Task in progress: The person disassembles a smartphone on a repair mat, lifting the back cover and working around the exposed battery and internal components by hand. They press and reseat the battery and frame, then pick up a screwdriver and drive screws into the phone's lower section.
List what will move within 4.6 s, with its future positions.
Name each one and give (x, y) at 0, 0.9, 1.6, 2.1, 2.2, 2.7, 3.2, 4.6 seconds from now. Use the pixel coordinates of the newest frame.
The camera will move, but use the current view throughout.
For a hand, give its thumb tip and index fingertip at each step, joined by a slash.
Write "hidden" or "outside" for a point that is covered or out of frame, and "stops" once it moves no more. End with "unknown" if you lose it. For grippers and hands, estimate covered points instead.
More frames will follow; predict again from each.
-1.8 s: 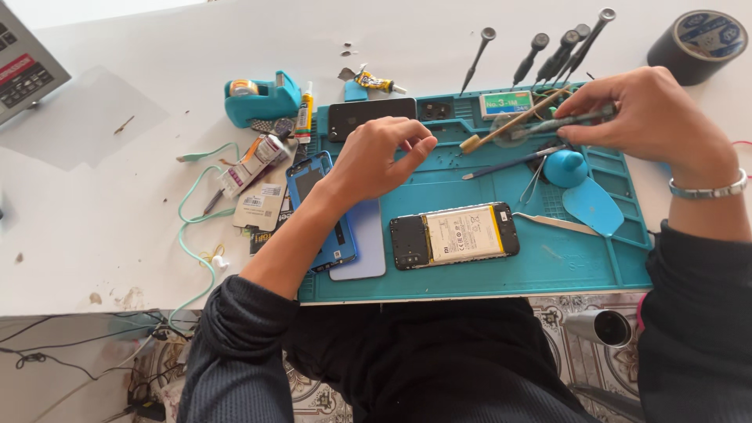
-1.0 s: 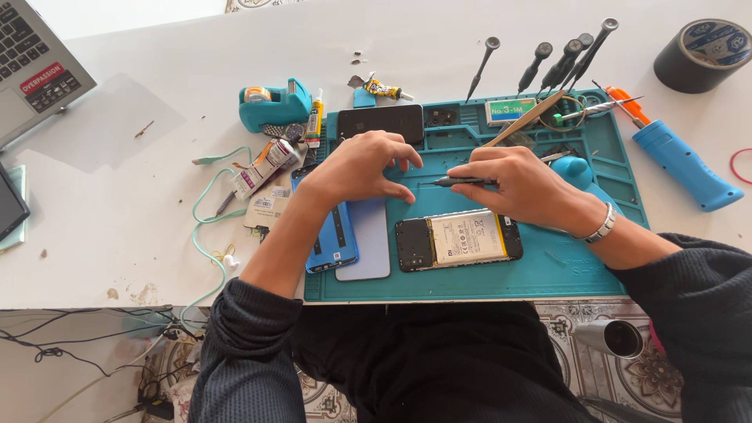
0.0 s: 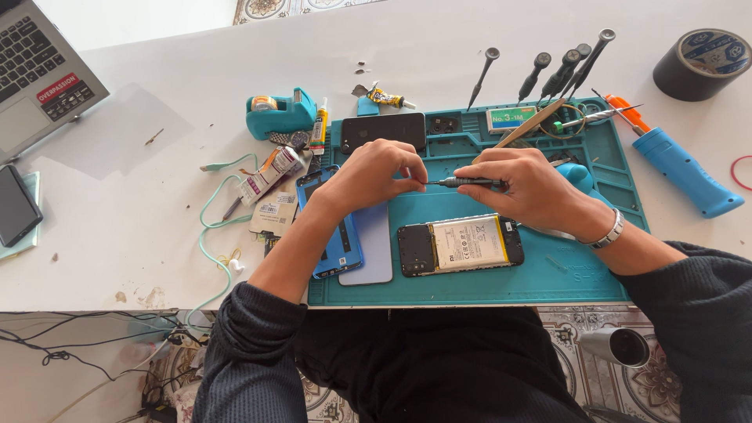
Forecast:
grey-green precision screwdriver: (466, 182) (469, 180) (454, 219) (450, 225) (446, 219) (377, 270) (395, 262) (435, 227)
left hand: (419, 189)/(422, 184) (443, 208)/(442, 196) (425, 238)/(412, 202) (427, 238)/(419, 203) (427, 236)/(420, 202) (423, 227)/(423, 201) (428, 229)/(426, 198) (435, 213)/(429, 198)
right hand: (464, 195)/(456, 177) (464, 189)/(467, 175) (451, 233)/(452, 219) (448, 238)/(444, 224) (447, 234)/(442, 215) (424, 290)/(387, 278) (440, 270)/(414, 260) (442, 246)/(434, 213)

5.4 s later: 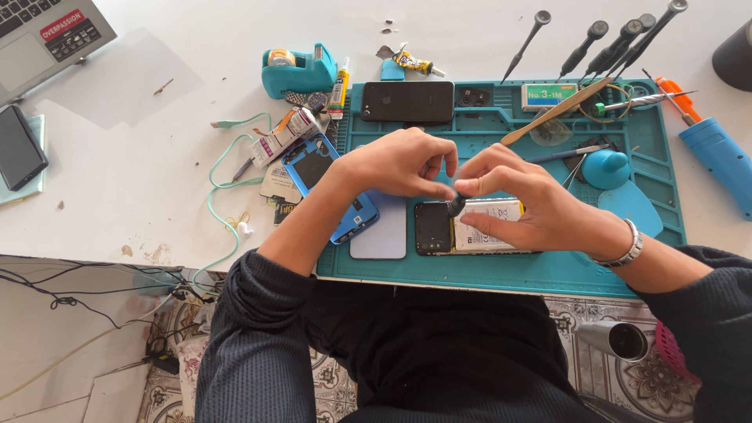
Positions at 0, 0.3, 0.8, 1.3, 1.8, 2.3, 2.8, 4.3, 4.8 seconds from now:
grey-green precision screwdriver: (457, 203) (456, 208) (513, 119) (511, 119) (506, 124) (503, 128) (501, 134) (560, 198) (553, 206)
left hand: (446, 199)/(442, 177) (445, 208)/(449, 179) (441, 209)/(447, 176) (460, 189)/(446, 168) (467, 172)/(462, 166) (466, 174)/(458, 167) (470, 174)/(462, 166) (483, 285)/(510, 231) (440, 125)/(439, 127)
right hand: (468, 224)/(465, 194) (468, 228)/(463, 205) (513, 133)/(534, 96) (510, 129)/(525, 95) (511, 131)/(535, 98) (509, 139)/(531, 105) (502, 145)/(519, 113) (561, 203)/(588, 170) (546, 217)/(564, 183)

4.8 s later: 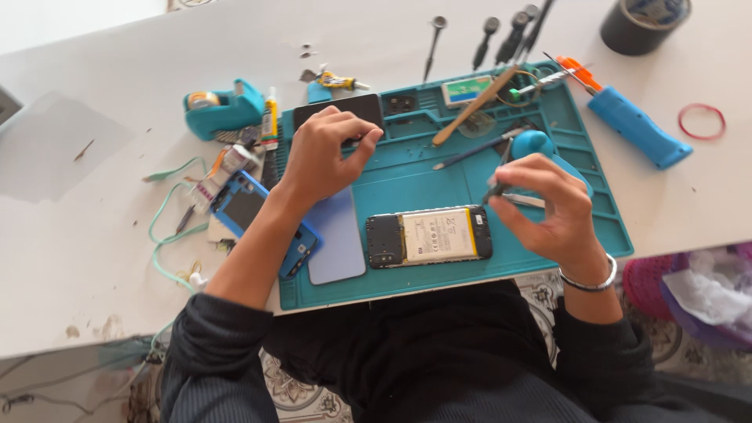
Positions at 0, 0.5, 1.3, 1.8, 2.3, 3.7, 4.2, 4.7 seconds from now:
grey-green precision screwdriver: (496, 190) (497, 192) (493, 190) (493, 184) (500, 184) (503, 180) stops
left hand: (377, 135)/(377, 137) (379, 154)/(382, 149) (380, 155)/(381, 153) (394, 169)/(379, 155) (388, 153)/(379, 151) (377, 146)/(378, 142) (396, 155)/(395, 151) (401, 155)/(394, 154)
right hand: (493, 201)/(500, 167) (503, 202)/(505, 173) (488, 209)/(495, 168) (484, 210)/(496, 157) (493, 201)/(503, 164) (500, 195)/(513, 154) stops

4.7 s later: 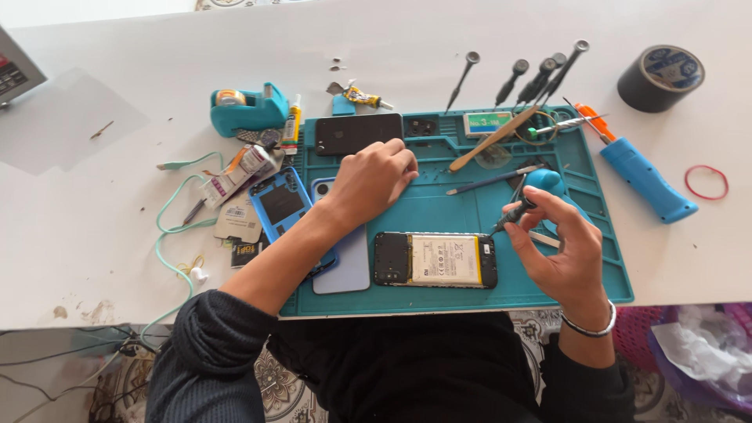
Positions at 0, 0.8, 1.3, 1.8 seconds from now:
grey-green precision screwdriver: (515, 213) (489, 218) (483, 236) (500, 235)
left hand: (412, 176)/(405, 174) (390, 166)/(384, 166) (419, 190)/(411, 191) (447, 201)/(437, 212)
right hand: (508, 226)/(527, 188) (481, 233)/(493, 196) (480, 248)/(539, 239) (498, 243)/(553, 247)

